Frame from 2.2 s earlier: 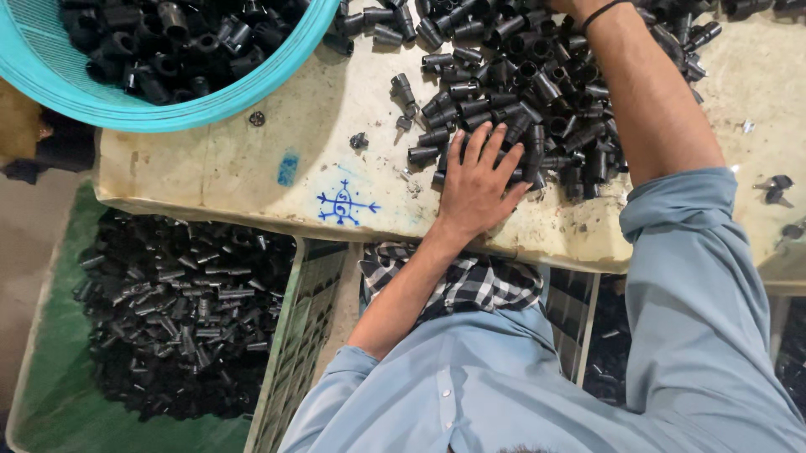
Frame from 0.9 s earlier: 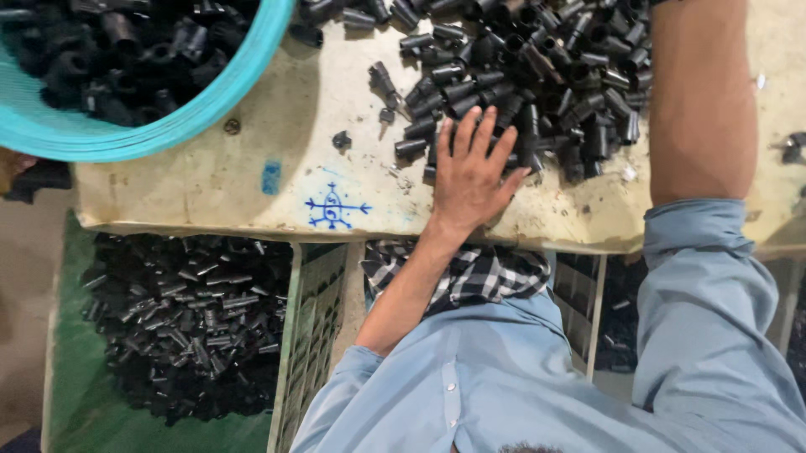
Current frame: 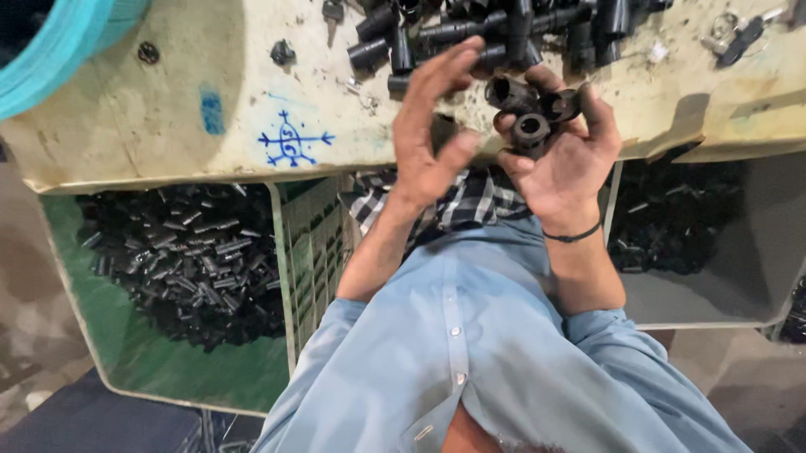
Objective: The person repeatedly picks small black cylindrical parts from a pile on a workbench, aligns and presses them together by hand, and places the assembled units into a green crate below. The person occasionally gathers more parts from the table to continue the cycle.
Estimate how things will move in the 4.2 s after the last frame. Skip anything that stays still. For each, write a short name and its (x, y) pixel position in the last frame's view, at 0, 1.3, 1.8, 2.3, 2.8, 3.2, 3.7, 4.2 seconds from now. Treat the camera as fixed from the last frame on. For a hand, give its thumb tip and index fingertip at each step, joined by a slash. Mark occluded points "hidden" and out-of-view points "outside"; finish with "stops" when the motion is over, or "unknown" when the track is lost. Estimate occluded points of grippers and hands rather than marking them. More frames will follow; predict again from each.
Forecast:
bunch of black cylindrical parts: (531, 108) (503, 170) (491, 178) (485, 184) (476, 193) (468, 199) (497, 196) (494, 204)
left hand: (471, 137)/(464, 66) (482, 200)/(463, 151) (471, 219)/(445, 161) (471, 203)/(457, 164) (446, 215)/(450, 174) (457, 213)/(442, 180) (422, 209)/(415, 178) (488, 229)/(480, 209)
right hand: (597, 86)/(539, 80) (588, 153)/(514, 129) (585, 159)/(506, 140) (584, 169)/(502, 140) (547, 195)/(502, 157) (517, 200)/(490, 176) (563, 185)/(501, 162) (519, 211)/(511, 170)

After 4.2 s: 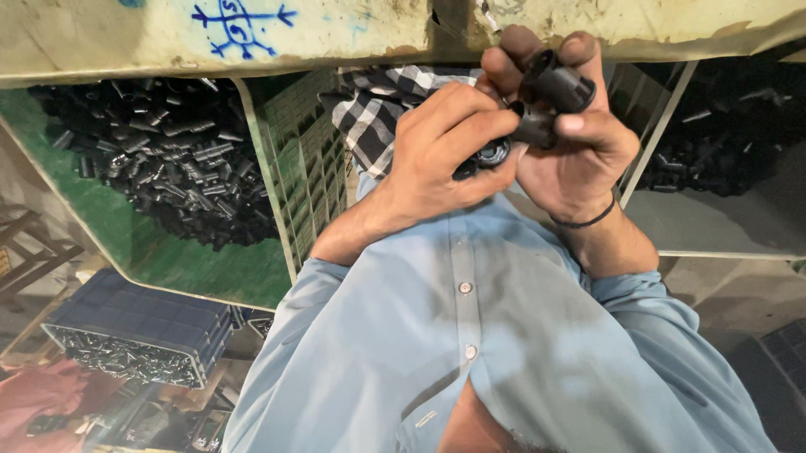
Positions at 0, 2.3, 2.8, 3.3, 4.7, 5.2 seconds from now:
bunch of black cylindrical parts: (535, 111) (527, 101) (530, 99) (545, 62) (529, 79) hidden
small handful of black cylindrical parts: hidden hidden hidden outside (468, 103) hidden
right hand: (569, 123)/(569, 58) (553, 94)/(537, 56) (557, 94)/(541, 60) (572, 66)/(559, 32) (539, 103)/(567, 65) (521, 89)/(531, 45)

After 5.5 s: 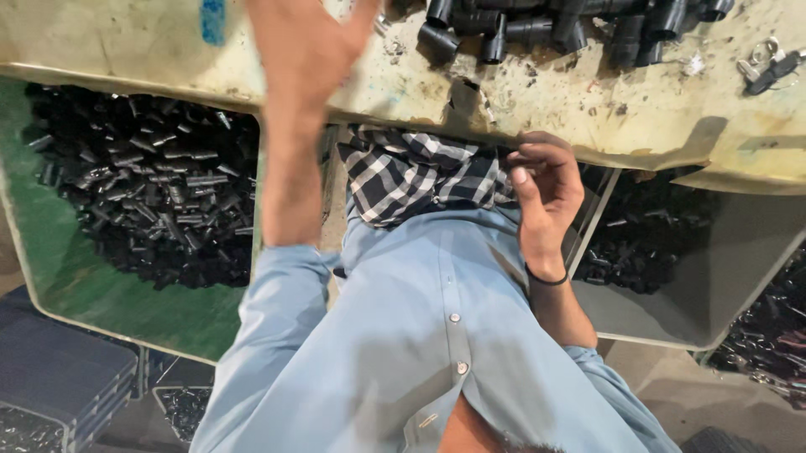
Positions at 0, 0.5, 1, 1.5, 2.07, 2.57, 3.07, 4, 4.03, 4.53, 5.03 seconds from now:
black cylindrical tube assembly: hidden hidden hidden (510, 143) (501, 154) (486, 168) (466, 187) (411, 150) (412, 153) (434, 159) (448, 167)
right hand: (518, 169)/(529, 150) (515, 155)/(521, 140) (527, 150)/(537, 134) (512, 161)/(541, 137) (508, 173)/(541, 160) (498, 184)/(511, 160) (488, 180)/(486, 188) unknown

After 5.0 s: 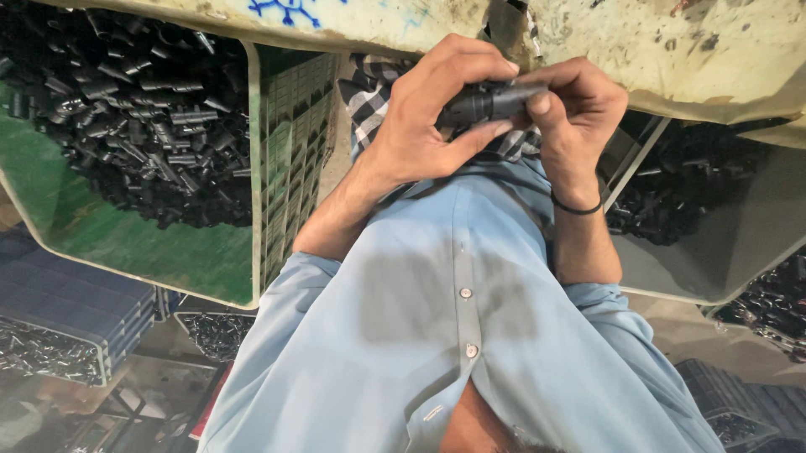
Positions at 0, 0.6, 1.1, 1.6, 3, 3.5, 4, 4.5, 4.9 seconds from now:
black cylindrical tube assembly: (472, 104) (487, 120) (486, 105) (461, 88) (485, 96) (462, 66) (455, 81) (463, 81) (486, 85)
black cylindrical part: (519, 98) (517, 115) (518, 100) (492, 79) (539, 87) (529, 63) hidden hidden hidden
left hand: (500, 125)/(508, 69) (509, 141)/(525, 87) (505, 125)/(509, 80) (485, 107)/(477, 65) (493, 119)/(512, 72) (484, 94)/(500, 47) (492, 114)/(518, 72) (480, 132)/(521, 61) (503, 137)/(543, 52)
right hand: (540, 96)/(534, 87) (544, 85)/(530, 116) (593, 45)/(580, 64) unknown

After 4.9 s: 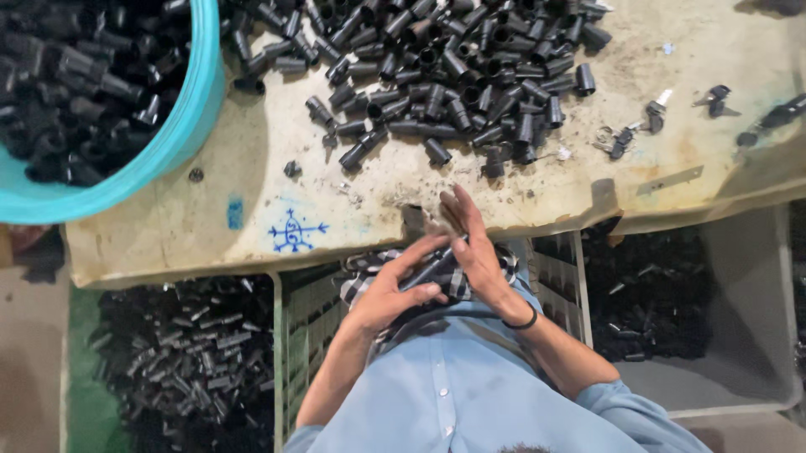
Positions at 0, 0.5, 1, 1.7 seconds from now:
black cylindrical tube assembly: (428, 268) (429, 273) (214, 339) hidden
left hand: (437, 291)/(444, 240) (401, 296)/(426, 259) (217, 347)/(194, 339) (453, 430)/(533, 397)
right hand: (456, 241)/(461, 186) (454, 278)/(441, 205) (437, 264)/(432, 223) (434, 213)/(432, 205)

